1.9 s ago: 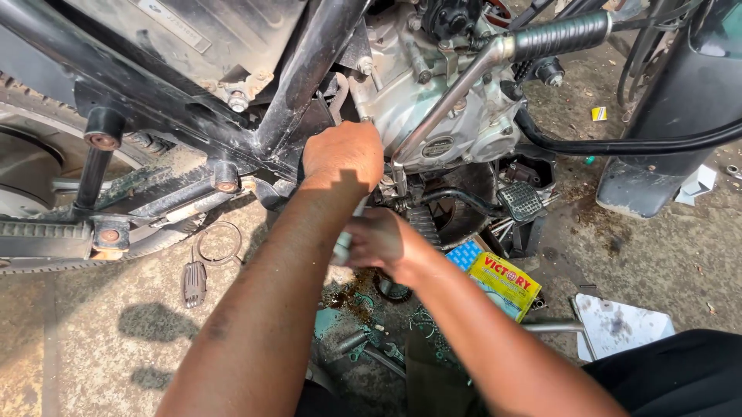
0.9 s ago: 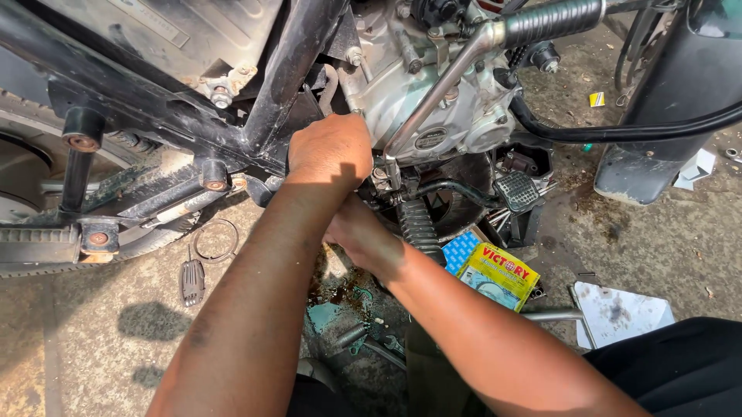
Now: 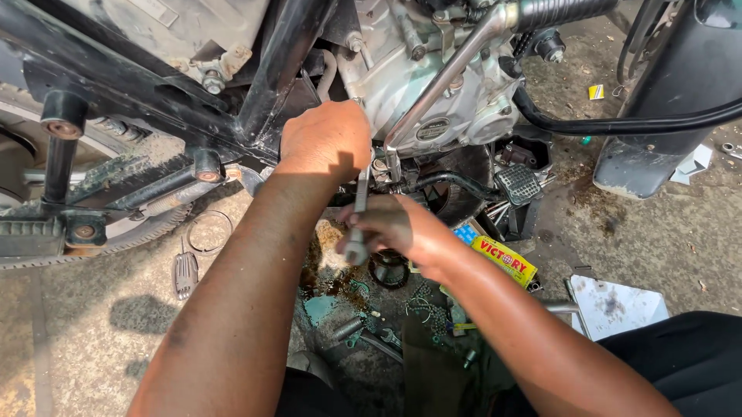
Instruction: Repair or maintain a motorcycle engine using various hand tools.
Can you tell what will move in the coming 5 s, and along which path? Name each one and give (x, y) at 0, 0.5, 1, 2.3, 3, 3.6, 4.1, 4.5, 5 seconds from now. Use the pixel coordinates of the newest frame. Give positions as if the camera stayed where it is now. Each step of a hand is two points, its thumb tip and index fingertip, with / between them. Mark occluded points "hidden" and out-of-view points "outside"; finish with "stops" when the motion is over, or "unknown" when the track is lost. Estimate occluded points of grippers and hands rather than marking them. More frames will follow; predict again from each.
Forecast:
silver open-end wrench: (361, 206) (378, 201) (396, 195) (355, 208) (338, 206) hidden hidden hidden (388, 200)
left hand: (364, 148)/(354, 140) (345, 135)/(343, 139) (346, 143)/(344, 137) (349, 147)/(347, 137) (347, 148)/(348, 138) (341, 140)/(342, 140) (344, 145)/(342, 141) (349, 153)/(347, 145) (345, 145)/(344, 143)
right hand: (353, 209)/(341, 212) (303, 206)/(297, 206) (397, 188)/(387, 203) (347, 217)/(336, 224) (324, 209)/(313, 212) (305, 204)/(297, 207) (318, 212)/(319, 211) (315, 210)/(309, 207) (383, 194)/(373, 208)

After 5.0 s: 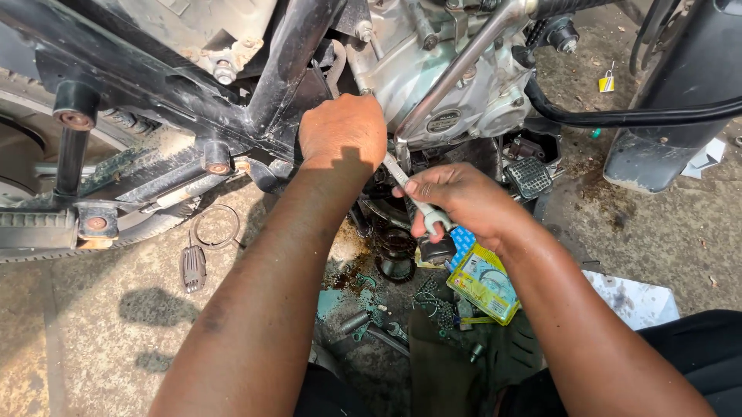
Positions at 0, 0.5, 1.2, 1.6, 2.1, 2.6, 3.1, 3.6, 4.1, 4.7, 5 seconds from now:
silver open-end wrench: (408, 189) (373, 194) (374, 199) (374, 203) (389, 195) (404, 187) (370, 202) (386, 197) (404, 192) (390, 191) (382, 200)
right hand: (403, 183)/(392, 197) (362, 195)/(353, 205) (332, 197)/(329, 205) (365, 203)/(351, 213) (323, 188)/(316, 178) (406, 184)/(392, 188) (361, 212)/(347, 218) (325, 177)/(314, 180) (402, 198)/(400, 219) (379, 208)/(365, 215) (384, 207)/(388, 224)

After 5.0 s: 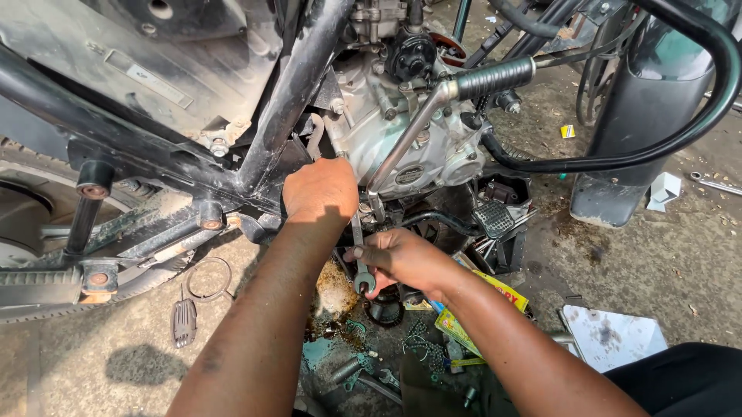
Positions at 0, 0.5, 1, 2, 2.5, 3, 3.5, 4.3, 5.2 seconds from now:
silver open-end wrench: (358, 243) (368, 238) (379, 233) (338, 246) (357, 240) (376, 233) (370, 240) (359, 251) (356, 251)
left hand: (339, 183)/(338, 186) (336, 187)/(336, 192) (344, 191)/(343, 189) (346, 194)/(346, 191) (340, 189)/(337, 192) (342, 192)/(341, 191) (342, 190)/(339, 192) (344, 195)/(342, 195) (333, 194)/(330, 200)
right hand: (360, 249)/(365, 265) (306, 227)/(297, 222) (377, 230)/(378, 255) (324, 249)/(321, 260) (315, 246)/(308, 260) (377, 237)/(377, 266) (331, 260)/(328, 269) (360, 261)/(358, 276) (346, 248)/(342, 268)

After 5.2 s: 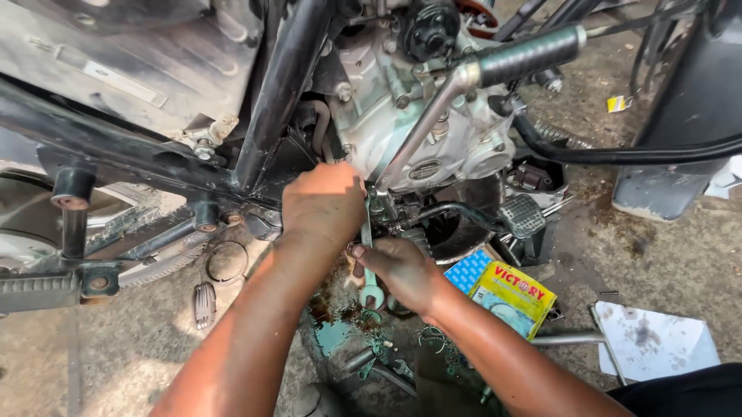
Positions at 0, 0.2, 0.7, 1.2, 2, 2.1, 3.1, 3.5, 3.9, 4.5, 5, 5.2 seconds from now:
silver open-end wrench: (368, 249) (388, 237) (366, 250) (358, 231) hidden hidden hidden hidden hidden hidden hidden hidden
left hand: (344, 188)/(341, 193) (354, 195)/(350, 191) (348, 186)/(347, 179) (423, 93)/(425, 64) (510, 75)/(480, 12) (518, 73)/(483, 12) (504, 72)/(481, 18) (501, 71)/(480, 19) (496, 126)/(472, 36) (361, 218)/(356, 207) (342, 219)/(354, 188) (335, 228)/(356, 189)
right hand: (356, 247)/(352, 266) (376, 237)/(377, 260) (358, 248)/(351, 266) (355, 229)/(343, 263) (300, 251)/(294, 241) (302, 245)/(296, 239) (338, 239)/(328, 228) (338, 234)/(316, 228) (339, 227)/(316, 219) (341, 221)/(323, 222) (415, 119)/(428, 104) (397, 106)/(442, 84)

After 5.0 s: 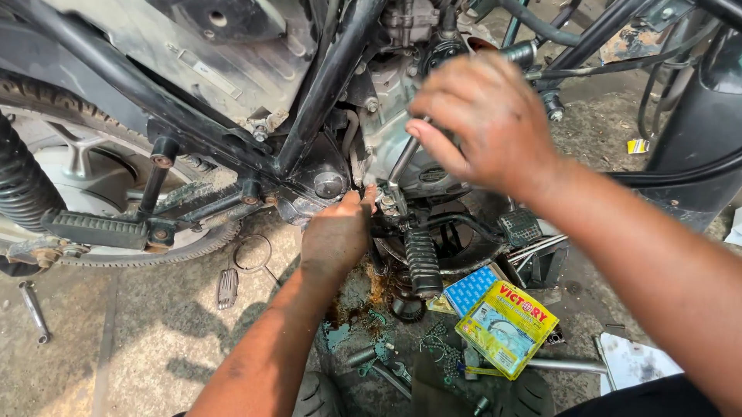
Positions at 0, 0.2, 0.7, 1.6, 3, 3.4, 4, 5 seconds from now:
left hand: (356, 214)/(369, 190) (350, 223)/(371, 192) (355, 214)/(380, 179) (332, 229)/(352, 188) (379, 228)/(375, 223) (343, 235)/(367, 189) (345, 230)/(373, 183) (356, 231)/(371, 188)
right hand: (410, 122)/(422, 113) (403, 117)/(438, 102) (420, 99)/(435, 102) (418, 99)/(429, 104) unknown

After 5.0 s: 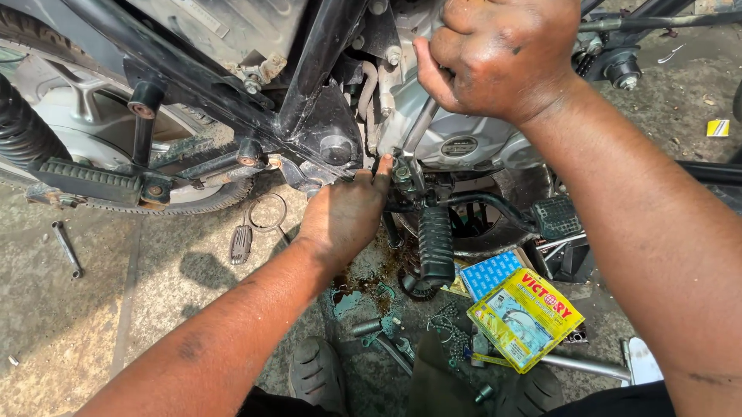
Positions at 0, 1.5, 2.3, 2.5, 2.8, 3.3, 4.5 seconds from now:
left hand: (358, 202)/(381, 155) (354, 206)/(397, 168) (371, 211)/(391, 168) (370, 210)/(390, 167) (367, 217)/(390, 170) (362, 219)/(391, 171) outside/(487, 383)
right hand: (442, 40)/(459, 53) (482, 69)/(505, 76) (461, 47)/(474, 56) (465, 53)/(478, 59) (465, 63)/(487, 73) (467, 69)/(485, 71) (605, 368)/(619, 354)

